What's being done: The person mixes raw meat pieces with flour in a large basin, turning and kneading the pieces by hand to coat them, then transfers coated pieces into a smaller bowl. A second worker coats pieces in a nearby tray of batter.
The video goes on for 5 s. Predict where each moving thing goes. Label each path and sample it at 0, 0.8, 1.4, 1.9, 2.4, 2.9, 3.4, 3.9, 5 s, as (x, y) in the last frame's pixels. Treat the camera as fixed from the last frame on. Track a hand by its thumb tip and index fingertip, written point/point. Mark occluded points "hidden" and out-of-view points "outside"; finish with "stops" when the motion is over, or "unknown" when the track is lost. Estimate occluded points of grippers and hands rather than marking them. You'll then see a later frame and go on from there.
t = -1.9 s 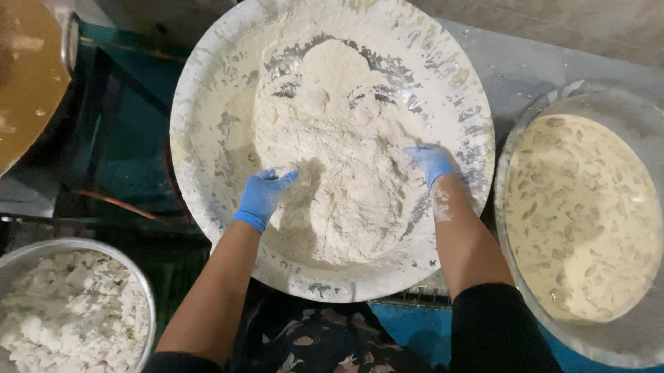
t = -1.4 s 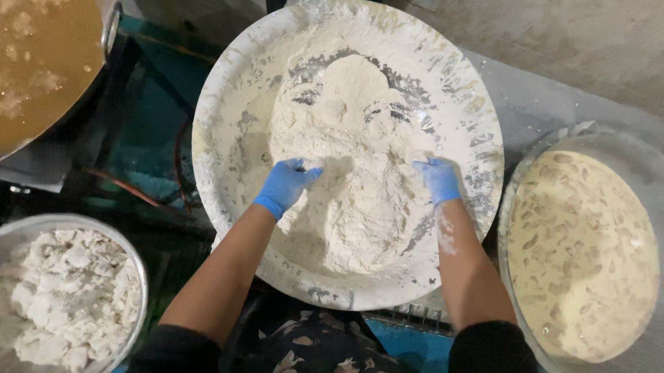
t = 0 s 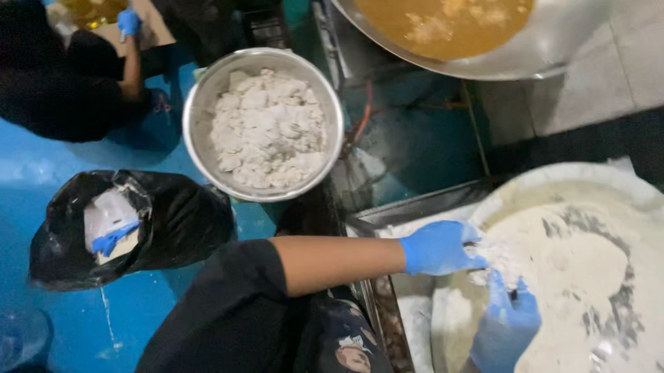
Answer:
handful of flour-coated meat pieces: (496, 260) (266, 172) hidden hidden hidden hidden hidden hidden hidden
left hand: (484, 262)/(483, 240) (273, 172)/(267, 171) (472, 306)/(473, 297) (471, 273)/(468, 248) (469, 297)/(472, 287) (459, 291)/(468, 282) (450, 290)/(444, 273) (471, 291)/(455, 278) (490, 284)/(475, 271)
right hand: (495, 277)/(500, 269) (365, 203)/(371, 192) (476, 334)/(514, 350) (478, 329)/(496, 332) (473, 314)/(483, 322) (524, 350)/(511, 348) (496, 330)/(497, 339) (481, 346)/(478, 337) (501, 350)/(503, 356)

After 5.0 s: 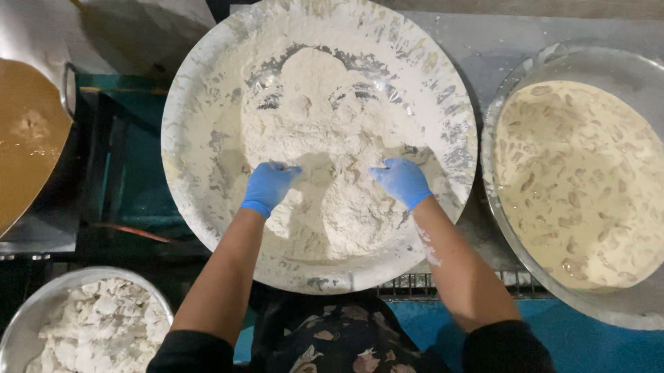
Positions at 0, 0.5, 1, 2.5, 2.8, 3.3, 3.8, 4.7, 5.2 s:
handful of flour-coated meat pieces: (289, 166) (308, 158) (349, 156) hidden hidden hidden hidden hidden hidden
left hand: (300, 171)/(291, 176) (317, 161)/(311, 162) (336, 160)/(330, 156) (209, 258)/(218, 254) (316, 196)/(313, 192) (298, 214)/(292, 196) (304, 214)/(288, 210) (295, 235)/(290, 215) (302, 222)/(290, 203)
right hand: (370, 175)/(379, 172) (351, 168)/(361, 164) (355, 159)/(371, 160) (300, 171)/(301, 163) (374, 194)/(379, 173) (365, 235)/(375, 199) (371, 244)/(365, 208) (363, 239)/(369, 221) (349, 252)/(355, 239)

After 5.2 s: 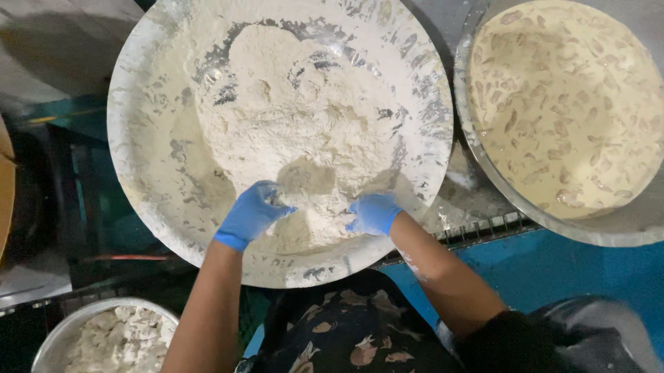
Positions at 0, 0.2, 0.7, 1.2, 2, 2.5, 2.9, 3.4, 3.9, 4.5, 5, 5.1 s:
handful of flour-coated meat pieces: hidden hidden hidden (284, 170) (278, 158) (246, 193) (139, 341) (144, 340) hidden hidden hidden hidden
left hand: (291, 210)/(275, 193) (306, 199)/(295, 181) (307, 188)/(297, 190) (296, 175)/(284, 181) (289, 161)/(281, 162) (246, 211)/(234, 198) (147, 347)/(139, 343) (143, 335)/(143, 333) (285, 202)/(286, 201) (307, 176)/(293, 160) (314, 188)/(301, 179) (309, 187)/(296, 179)
right hand: (347, 229)/(351, 213) (354, 223)/(353, 210) (348, 168)/(355, 158) (338, 165)/(346, 157) (345, 153)/(348, 145) (265, 193)/(263, 185) (151, 337)/(138, 337) (151, 331)/(140, 324) (337, 156)/(348, 127) (318, 167)/(328, 142) (321, 165)/(326, 148) (329, 165)/(329, 150)

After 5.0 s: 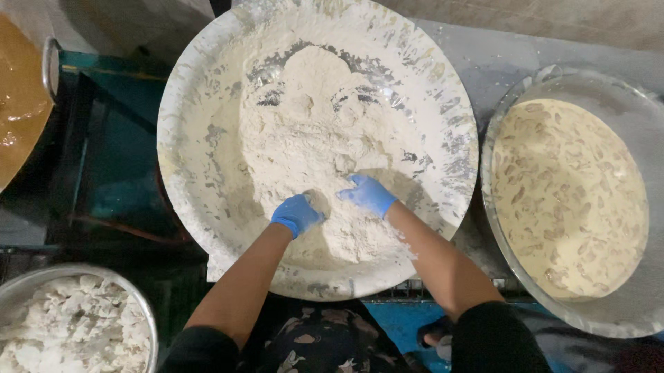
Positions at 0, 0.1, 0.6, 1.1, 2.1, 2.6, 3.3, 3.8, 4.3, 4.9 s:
handful of flour-coated meat pieces: hidden hidden hidden hidden (297, 152) (294, 159) (336, 142) (137, 226) (111, 310) hidden
left hand: (324, 214)/(312, 201) (319, 212)/(307, 200) (316, 217)/(304, 207) (312, 172)/(299, 162) (303, 161)/(294, 160) (302, 166)/(290, 167) (336, 154)/(320, 160) (106, 274)/(114, 250) (111, 335)/(120, 343) (117, 276)/(127, 288)
right hand: (337, 194)/(345, 178) (347, 196)/(348, 181) (350, 203)/(355, 186) (358, 171)/(352, 167) (384, 165)/(383, 162) (373, 154)/(377, 147) (363, 142)/(368, 132) (186, 204)/(180, 188) (99, 302)/(114, 292) (277, 177)/(267, 166)

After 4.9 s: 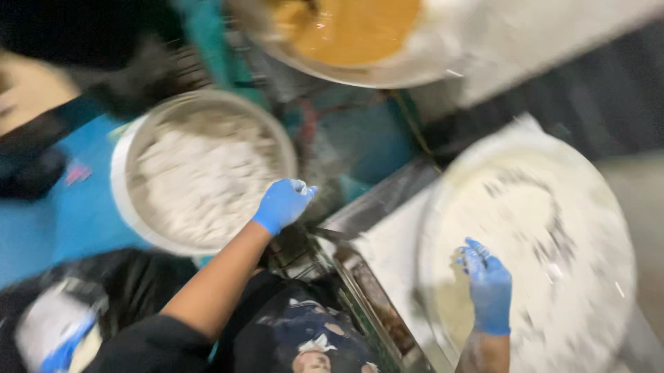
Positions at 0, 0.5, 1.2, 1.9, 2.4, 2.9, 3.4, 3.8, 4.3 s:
left hand: (315, 189)/(302, 198) (439, 264)/(437, 247) (429, 226)/(425, 212) (425, 253)/(423, 230) (448, 254)/(461, 241) (451, 253)/(450, 236) (490, 287)/(485, 263) (495, 299)/(486, 281) (480, 292)/(471, 273)
right hand: (465, 254)/(465, 241) (501, 260)/(513, 255) (496, 265)/(502, 256) (462, 300)/(474, 278) (465, 295)/(470, 287) (447, 318)/(459, 310) (457, 316)/(450, 307) (441, 320)/(442, 305) (493, 303)/(505, 301)

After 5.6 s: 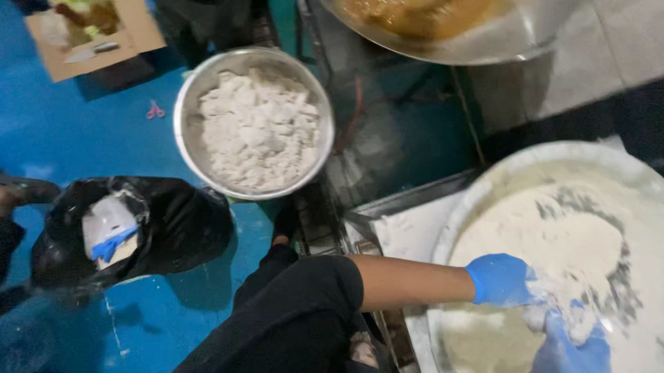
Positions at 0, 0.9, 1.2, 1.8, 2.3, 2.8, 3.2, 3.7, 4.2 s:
handful of flour-coated meat pieces: (558, 306) (266, 166) hidden hidden hidden hidden hidden hidden hidden
left hand: (536, 297)/(525, 286) (279, 164)/(274, 162) (397, 210)/(392, 210) (465, 270)/(471, 245) (444, 262)/(448, 243) (437, 260)/(438, 238) (449, 256)/(443, 244) (429, 275)/(427, 263) (432, 259)/(430, 250)
right hand: (553, 313)/(558, 305) (340, 172)/(350, 152) (523, 290)/(531, 282) (528, 303)/(546, 307) (490, 298)/(490, 289) (474, 298)/(485, 291) (508, 276)/(521, 275) (452, 232)/(457, 228) (473, 289)/(483, 285)

